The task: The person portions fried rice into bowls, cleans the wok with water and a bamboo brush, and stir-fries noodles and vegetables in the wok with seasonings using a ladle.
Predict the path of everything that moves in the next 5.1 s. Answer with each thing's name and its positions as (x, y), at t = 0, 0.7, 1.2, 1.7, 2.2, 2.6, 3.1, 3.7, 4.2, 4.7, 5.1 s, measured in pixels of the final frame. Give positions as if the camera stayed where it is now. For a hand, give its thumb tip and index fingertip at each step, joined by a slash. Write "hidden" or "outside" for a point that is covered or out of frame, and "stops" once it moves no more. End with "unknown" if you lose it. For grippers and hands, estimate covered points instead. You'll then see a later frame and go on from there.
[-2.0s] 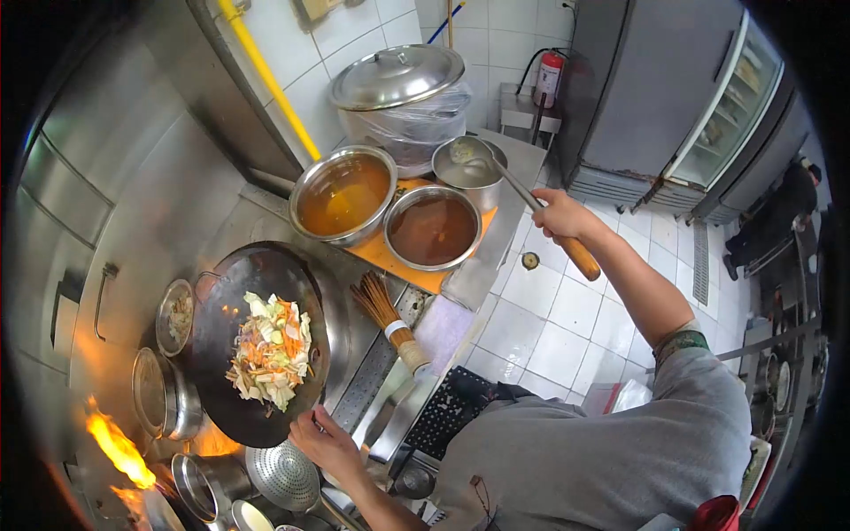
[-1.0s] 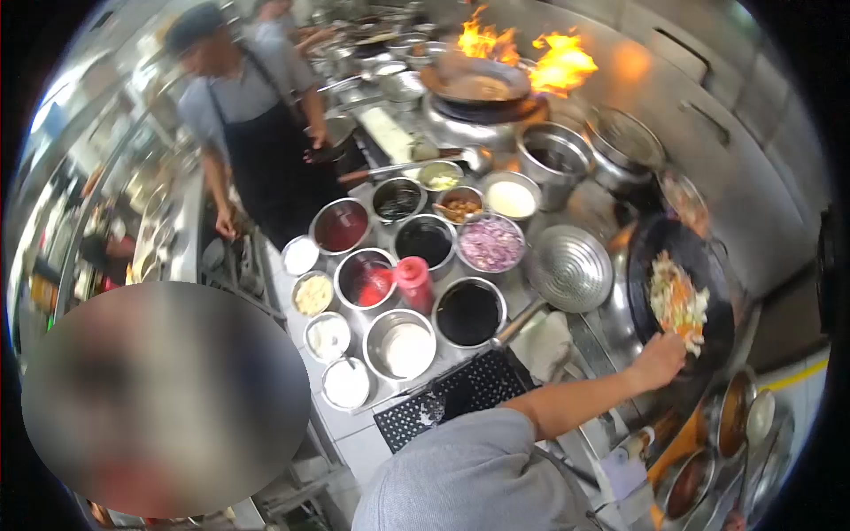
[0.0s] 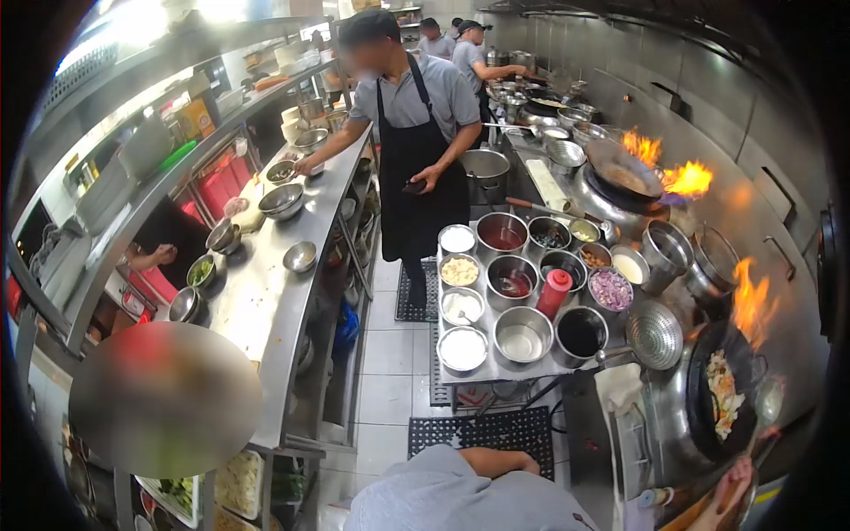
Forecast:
long steel ladle with wooden handle: (752, 445) hidden hidden hidden hidden hidden (747, 405) (753, 408) hidden hidden hidden
black wok with vegetables: (726, 392) (726, 392) (726, 392) (726, 392) (726, 392) (726, 392) (726, 392) (732, 364) (739, 369) (747, 379) (751, 373)
left hand: (534, 489)/(531, 489) (484, 511)/(476, 510) outside outside (445, 460)/(441, 462) (513, 457)/(508, 456) (693, 393)/(693, 385) (715, 392)/(712, 386) (723, 390)/(719, 385) (722, 397)/(724, 388) (721, 396)/(727, 386)

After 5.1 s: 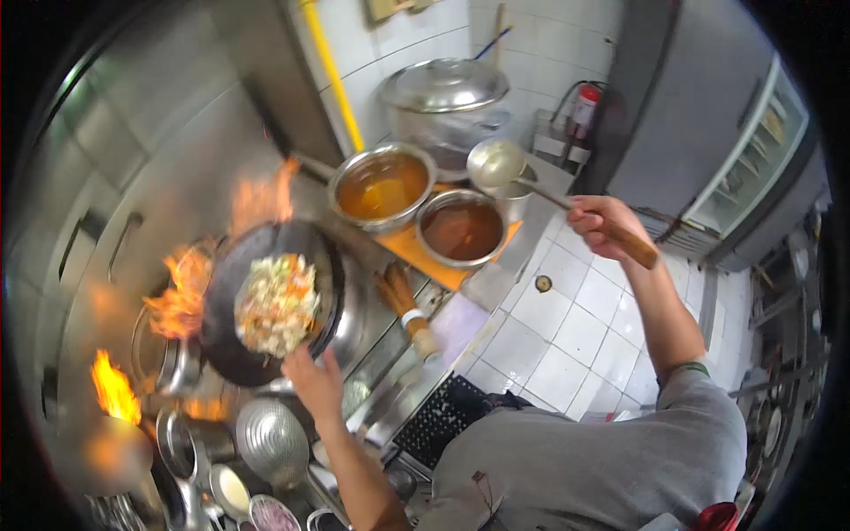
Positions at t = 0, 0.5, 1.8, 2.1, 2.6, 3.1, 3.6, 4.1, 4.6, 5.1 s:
long steel ladle with wooden handle: (555, 200) (408, 284) (335, 318) (324, 290) (334, 227) (333, 265) outside outside outside (274, 410)
black wok with vegetables: (272, 303) (260, 327) (263, 313) (268, 311) (277, 308) stops
left hand: (327, 351)/(309, 346) (314, 363)/(307, 368) (319, 366)/(310, 372) (328, 368)/(318, 375) (337, 335)/(333, 346) (358, 357)/(322, 354) outside outside outside outside
right hand: (576, 200)/(585, 210) (456, 294)/(427, 277) (390, 313)/(346, 307) (378, 285)/(335, 281) (382, 248)/(355, 223) (372, 285)/(352, 260) outside outside outside (332, 431)/(295, 398)

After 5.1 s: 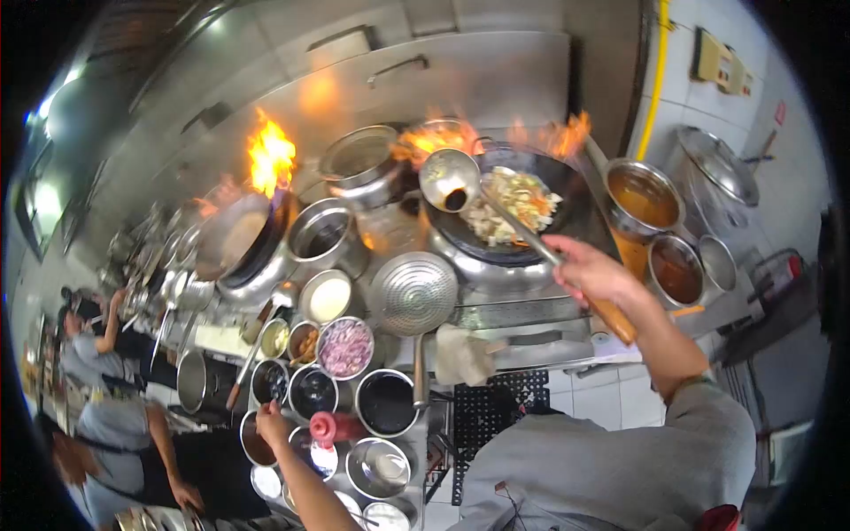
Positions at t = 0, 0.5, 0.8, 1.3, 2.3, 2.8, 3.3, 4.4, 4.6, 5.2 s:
long steel ladle with wooden handle: (525, 234) (575, 211) (512, 215) (300, 392) (479, 236) (594, 208) (610, 236) (344, 526) (346, 528) outside
small steel seasoning spoon: (365, 520) (365, 520) (365, 520) (365, 520) (365, 520) (369, 521) (372, 522) (267, 484) (268, 484) (260, 497)
left hand: (273, 401)/(272, 405) (277, 400)/(280, 410) (263, 413)/(262, 421) (274, 442)/(285, 443) (301, 488)/(308, 484) (423, 493)/(414, 488) outside (248, 512)/(251, 510) (249, 513)/(254, 511) outside
right hand: (557, 277)/(542, 241) (603, 238)/(591, 216) (563, 262)/(542, 226) (327, 408)/(311, 389) (531, 278)/(510, 244) (612, 220)/(599, 204) (644, 278)/(632, 245) outside outside outside

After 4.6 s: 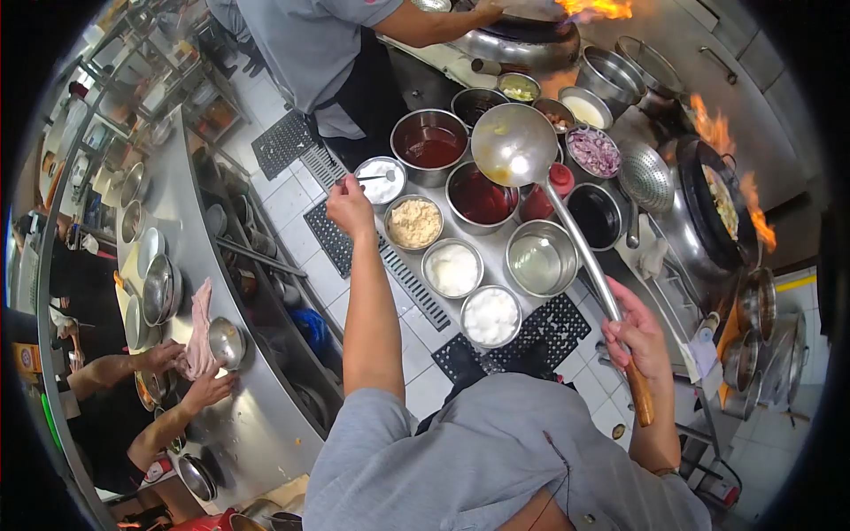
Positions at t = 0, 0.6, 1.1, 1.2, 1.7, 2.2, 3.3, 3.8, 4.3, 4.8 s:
long steel ladle with wooden handle: (582, 246) (532, 246) (533, 257) (535, 259) (548, 262) (558, 285) (627, 344) (643, 336) (653, 347) (776, 259)
small steel seasoning spoon: (372, 178) (366, 173) (401, 217) (403, 220) (395, 226) (382, 231) (480, 317) (500, 333) (497, 291) (531, 305)
left hand: (350, 176)/(351, 180) (323, 181)/(333, 186) (384, 218)/(384, 220) (381, 219)/(382, 222) (366, 228)/(373, 231) (353, 237)/(357, 237) (447, 334)/(444, 330) (474, 336)/(470, 337) (469, 309)/(460, 304) (583, 219)/(544, 190)
right hand: (611, 327)/(606, 281) (570, 314)/(559, 272) (569, 318)/(557, 279) (572, 322)/(560, 281) (585, 326)/(572, 285) (594, 339)/(577, 298) (659, 381)/(641, 349) (671, 374)/(657, 343) (682, 379)/(661, 351) (773, 285)/(775, 262)

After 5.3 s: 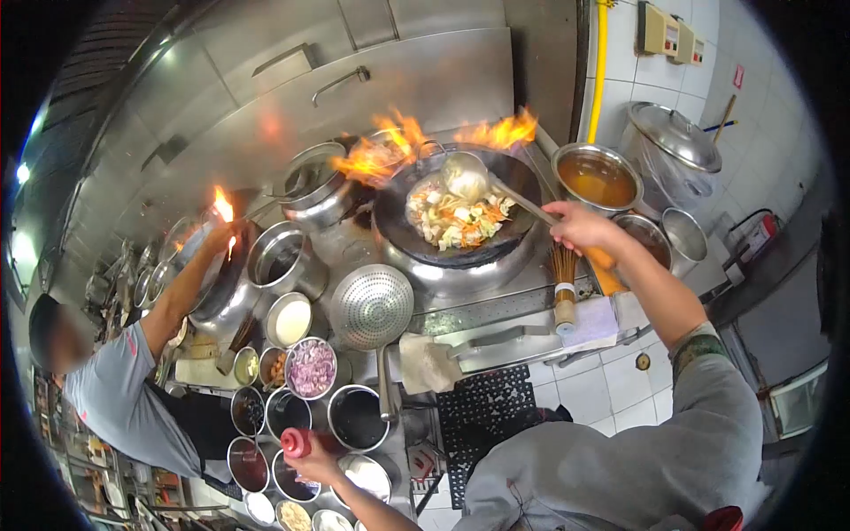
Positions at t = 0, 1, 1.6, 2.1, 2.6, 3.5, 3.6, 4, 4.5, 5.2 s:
long steel ladle with wooden handle: (531, 208) (573, 191) (579, 193) (549, 186) (474, 389) (439, 444) (439, 443) (473, 345) (515, 190) (435, 134)
red squeeze bottle: (300, 449) (404, 224) (411, 229) (361, 271) (301, 463) (313, 455) stops
left hand: (311, 433)/(284, 447) (450, 200)/(437, 188) (459, 195)/(453, 195) (394, 230)/(352, 213) (306, 454)/(277, 476) outside outside outside (477, 362)/(454, 339) (436, 289)/(411, 268)
right hand: (555, 234)/(543, 214) (608, 221)/(587, 204) (610, 218)/(590, 206) (581, 224)/(568, 198) (551, 402)/(513, 381) (508, 460)/(473, 437) (510, 460)/(475, 436) (565, 380)/(526, 349) (546, 209)/(525, 185) (473, 161)/(464, 143)

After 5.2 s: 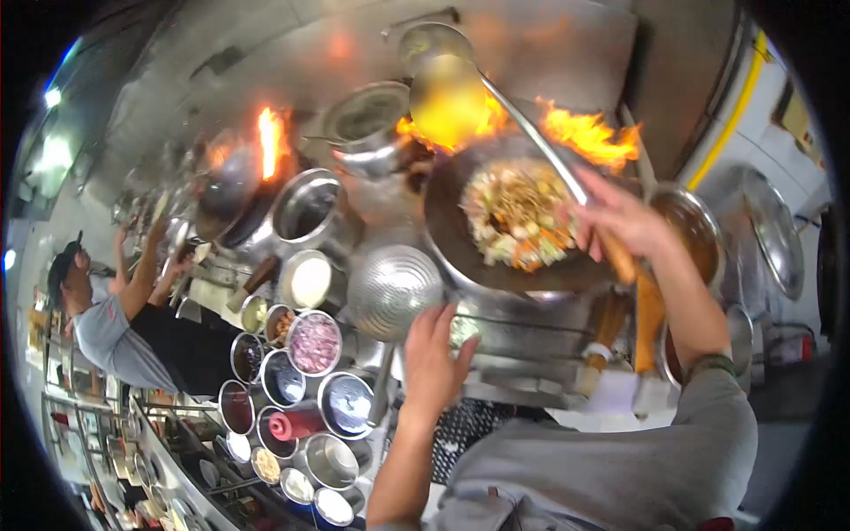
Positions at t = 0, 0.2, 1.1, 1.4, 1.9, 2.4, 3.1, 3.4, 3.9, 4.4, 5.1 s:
long steel ladle with wooden handle: (538, 143) (463, 126) (425, 120) (402, 129) (523, 87) (692, 163) (694, 245) stops
bamboo wok brush: (602, 345) (602, 345) (602, 345) (602, 345) (602, 345) (602, 345) (612, 335) (627, 364) (543, 340) (631, 320) (629, 320)
off-white cloth: (441, 378) (441, 378) (441, 378) (441, 378) (441, 378) (441, 378) (441, 378) (441, 378) (442, 361) stops
left hand: (474, 342)/(454, 309) (398, 398)/(376, 388) (393, 411)/(378, 403) (398, 410)/(380, 397) (391, 428)/(365, 417) (429, 414)/(408, 397) (479, 468)/(459, 453) (451, 431)/(425, 418) (462, 373)/(444, 365) (464, 393)/(431, 380) (475, 492)/(462, 480)
right hand: (577, 207)/(570, 169) (484, 168)/(476, 153) (431, 146)/(435, 152) (395, 123)/(404, 124) (523, 80)/(528, 83) (719, 192)/(711, 179) (578, 371)/(607, 349) (627, 388)/(624, 383) (575, 360)/(563, 351) (652, 336)/(657, 327) (650, 340)/(653, 330)

